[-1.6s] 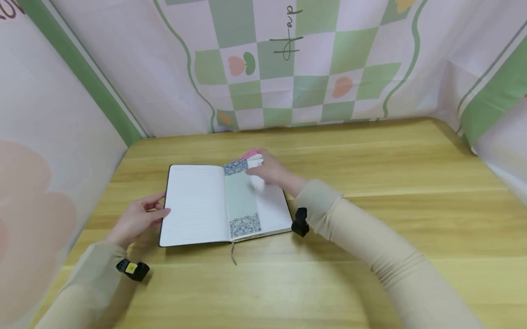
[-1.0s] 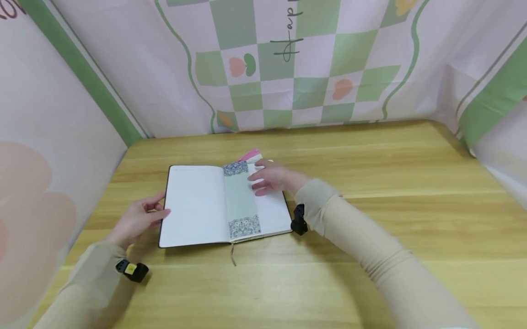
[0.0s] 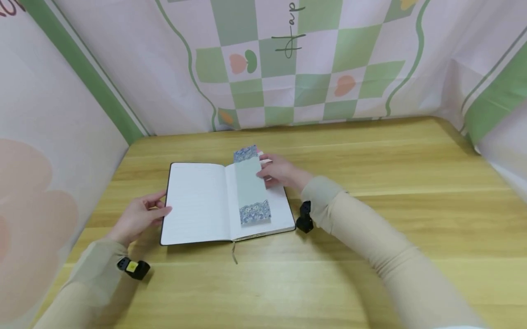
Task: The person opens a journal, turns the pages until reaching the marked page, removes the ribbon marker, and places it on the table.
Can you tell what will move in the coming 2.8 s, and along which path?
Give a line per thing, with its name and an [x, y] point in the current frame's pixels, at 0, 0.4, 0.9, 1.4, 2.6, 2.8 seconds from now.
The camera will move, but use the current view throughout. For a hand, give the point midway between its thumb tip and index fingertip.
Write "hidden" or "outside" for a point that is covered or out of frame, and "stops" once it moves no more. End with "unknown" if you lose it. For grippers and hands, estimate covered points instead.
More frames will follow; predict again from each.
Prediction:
pale green bookmark with pink tassel: [250, 184] [284, 151] [303, 158] [304, 175] [303, 182] [303, 184]
right hand: [269, 167] [303, 136] [321, 142] [318, 162] [318, 167] [302, 170]

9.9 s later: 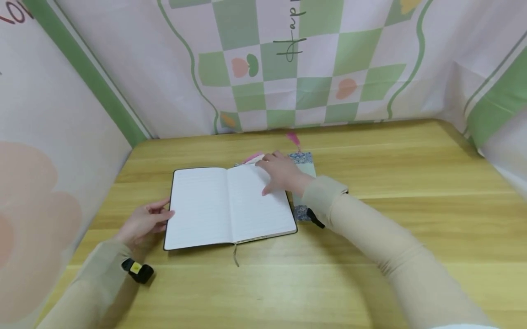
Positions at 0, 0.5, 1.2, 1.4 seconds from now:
right hand: [269, 178] [273, 179] [261, 162] [249, 166]

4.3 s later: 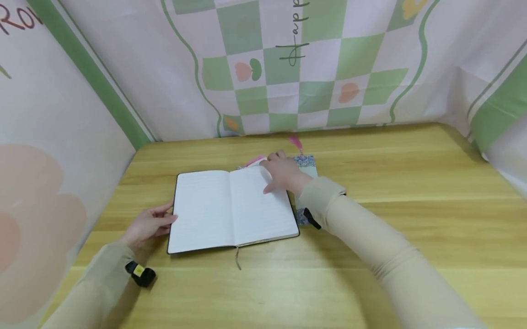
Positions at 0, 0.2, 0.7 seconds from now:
right hand: [272, 178] [273, 178] [282, 172]

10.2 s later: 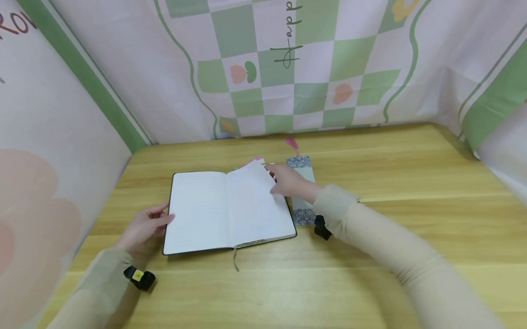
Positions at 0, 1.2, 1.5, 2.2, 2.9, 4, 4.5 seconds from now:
yellow bookmark with blue tassel: hidden [243, 205] [243, 205] [243, 205] [243, 205] [244, 200] [280, 154]
right hand: [278, 179] [226, 197] [215, 215] [215, 220] [260, 172] [260, 181] [298, 138]

